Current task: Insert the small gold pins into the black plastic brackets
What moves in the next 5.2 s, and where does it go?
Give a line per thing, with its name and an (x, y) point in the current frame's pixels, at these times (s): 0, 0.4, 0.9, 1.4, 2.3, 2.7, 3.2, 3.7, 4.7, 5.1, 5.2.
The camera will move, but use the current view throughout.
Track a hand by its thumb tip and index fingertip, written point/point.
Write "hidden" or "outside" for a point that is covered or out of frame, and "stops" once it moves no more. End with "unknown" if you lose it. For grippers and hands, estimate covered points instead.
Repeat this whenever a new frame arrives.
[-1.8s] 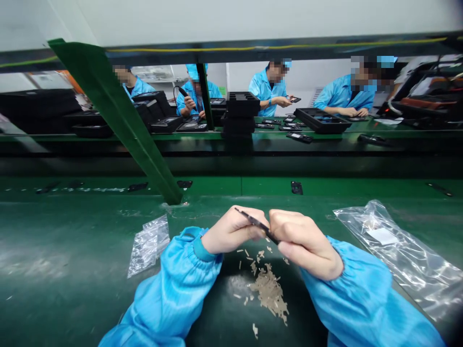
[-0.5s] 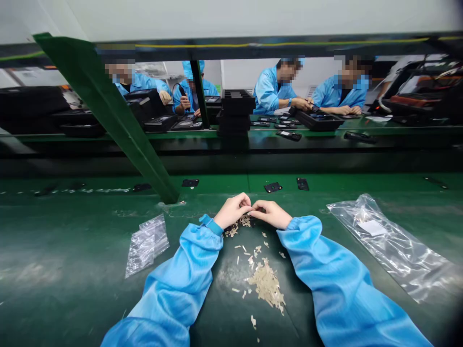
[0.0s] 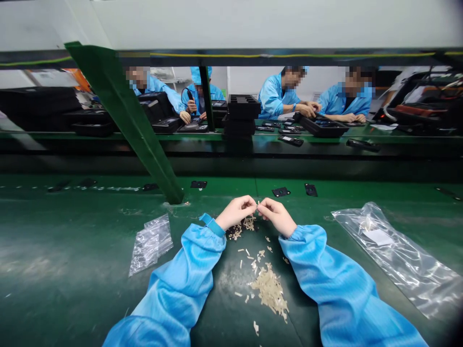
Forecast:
black plastic bracket: (199, 184) (199, 184) (199, 184) (199, 184) (199, 184) (199, 184) (199, 184) (230, 183) (299, 192) hidden hidden
small gold pin: (258, 205) (256, 206) (256, 207) (256, 206) (254, 206) (258, 210) (271, 204) (272, 204) (290, 200) stops
left hand: (256, 207)/(254, 210) (254, 207)/(253, 209) (253, 210)/(254, 212) (251, 208)/(251, 212) (252, 207)/(249, 208) (256, 211)/(254, 212) (232, 184)/(233, 185) (230, 180)/(229, 176) (271, 210)/(274, 211) (270, 211)/(271, 215) (270, 211)/(271, 216)
right hand: (257, 206)/(260, 212) (257, 208)/(258, 212) (260, 209)/(257, 214) (267, 208)/(272, 218) (268, 215)/(273, 228) (272, 218)/(264, 222) (274, 205)/(273, 209) (275, 204)/(276, 209) (293, 203)/(297, 209) (290, 204)/(293, 210) (289, 205)/(292, 209)

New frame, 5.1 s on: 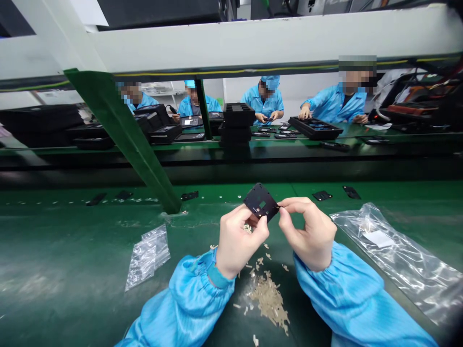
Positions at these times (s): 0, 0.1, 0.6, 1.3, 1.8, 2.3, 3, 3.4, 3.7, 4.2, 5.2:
black plastic bracket: (261, 202) (261, 202) (259, 201) (265, 204) (264, 204) (266, 204) (271, 205) (272, 207) (269, 212) (263, 221) (273, 213)
left hand: (263, 217)/(264, 222) (263, 218)/(264, 223) (259, 217)/(260, 224) (258, 217)/(257, 229) (259, 218)/(256, 230) (260, 219)/(261, 228) (260, 220)/(259, 229) (259, 221)/(263, 227) (259, 223)/(262, 227) (257, 230)/(256, 236) (270, 226)/(275, 225)
right hand: (281, 210)/(284, 215) (281, 210)/(283, 215) (280, 211)/(281, 217) (281, 210)/(283, 216) (278, 210)/(283, 217) (280, 212)/(284, 219) (284, 217)/(288, 224) (284, 219)/(289, 227) (283, 229)/(289, 236) (276, 240)/(286, 243) (290, 224)/(290, 235)

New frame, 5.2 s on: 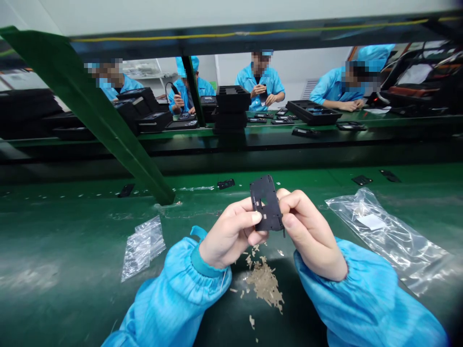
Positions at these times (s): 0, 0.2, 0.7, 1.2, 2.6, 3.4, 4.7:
black plastic bracket: (266, 203) (267, 204) (266, 204) (263, 205) (256, 192) (231, 176) (248, 178)
left hand: (265, 216)/(270, 215) (266, 216)/(271, 216) (269, 216)/(273, 215) (270, 216)/(273, 218) (258, 204)/(261, 205) (234, 183)/(231, 179) (247, 211)/(248, 209)
right hand: (286, 214)/(285, 225) (289, 215)/(286, 225) (290, 211)/(283, 216) (288, 215)/(277, 211) (273, 199)/(282, 217) (264, 201)/(262, 195) (254, 206)/(253, 209)

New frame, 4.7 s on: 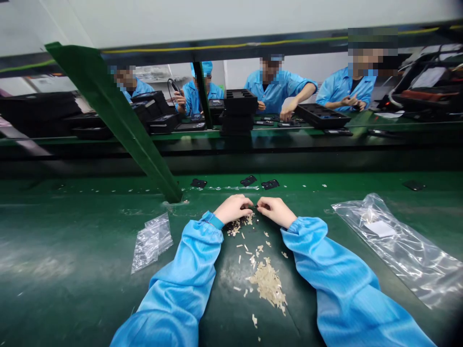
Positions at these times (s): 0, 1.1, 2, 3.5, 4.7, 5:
black plastic bracket: (198, 182) (198, 182) (198, 182) (227, 182) (269, 190) (268, 190)
small gold pin: hidden (259, 200) (261, 201) (274, 194) (284, 193) (283, 194)
left hand: (252, 212)/(253, 210) (256, 203)/(255, 206) (258, 204)/(256, 209) (231, 183)/(230, 179) (264, 205)/(263, 209) (262, 205)/(261, 209)
right hand: (259, 207)/(258, 210) (260, 200)/(260, 204) (265, 201)/(265, 208) (278, 194)/(280, 199) (289, 195)/(292, 201) (287, 197)/(289, 204)

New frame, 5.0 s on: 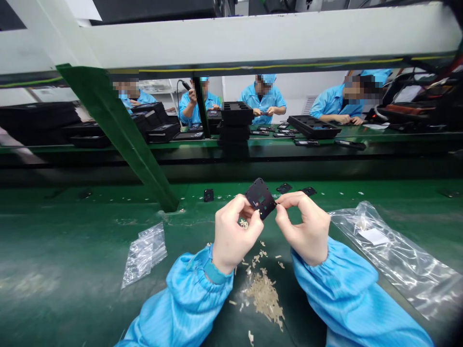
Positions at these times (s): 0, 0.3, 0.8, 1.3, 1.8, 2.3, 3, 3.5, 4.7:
black plastic bracket: (260, 199) (259, 198) (261, 200) (260, 200) (263, 201) (263, 201) (261, 209) (264, 210) (272, 207)
small gold pin: (276, 202) (275, 205) (277, 210) (278, 211) (281, 213) hidden hidden hidden hidden
left hand: (256, 213)/(255, 218) (253, 214)/(254, 220) (252, 214)/(254, 221) (253, 214)/(254, 220) (251, 214)/(251, 221) (252, 215)/(251, 222) (250, 214)/(258, 211) (253, 214)/(260, 211) (267, 216)/(271, 210)
right hand: (280, 206)/(281, 212) (279, 205)/(281, 212) (277, 205)/(282, 211) (279, 206)/(284, 213) (281, 209)/(286, 216) (281, 211)/(287, 217) (278, 228)/(284, 236) (273, 227)/(279, 229) (289, 219)/(290, 230)

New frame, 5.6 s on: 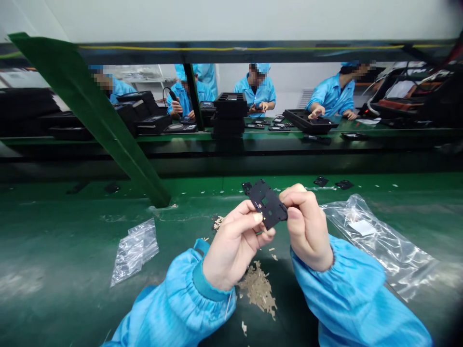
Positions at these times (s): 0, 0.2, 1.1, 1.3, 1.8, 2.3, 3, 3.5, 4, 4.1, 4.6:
black plastic bracket: (267, 203) (266, 203) (261, 200) (260, 197) (259, 197) (256, 202) (251, 215) (260, 218) (259, 217) (258, 217) (260, 227)
left hand: (266, 216)/(265, 210) (267, 216)/(266, 211) (255, 215)/(259, 218) (255, 209)/(254, 207) (254, 209)/(253, 204) (253, 212)/(253, 203) (254, 221)/(259, 218) (255, 222)/(260, 217) (258, 218)/(262, 219) (258, 216)/(261, 219) (256, 220)/(259, 219)
right hand: (289, 208)/(283, 211) (288, 213)/(279, 208) (279, 207)/(291, 225) (276, 211)/(287, 225) (271, 222)/(281, 210) (281, 219)/(280, 212) (281, 239)/(282, 235) (284, 239)/(289, 251) (289, 234)/(289, 248) (288, 232)/(288, 246) (277, 209)/(278, 221)

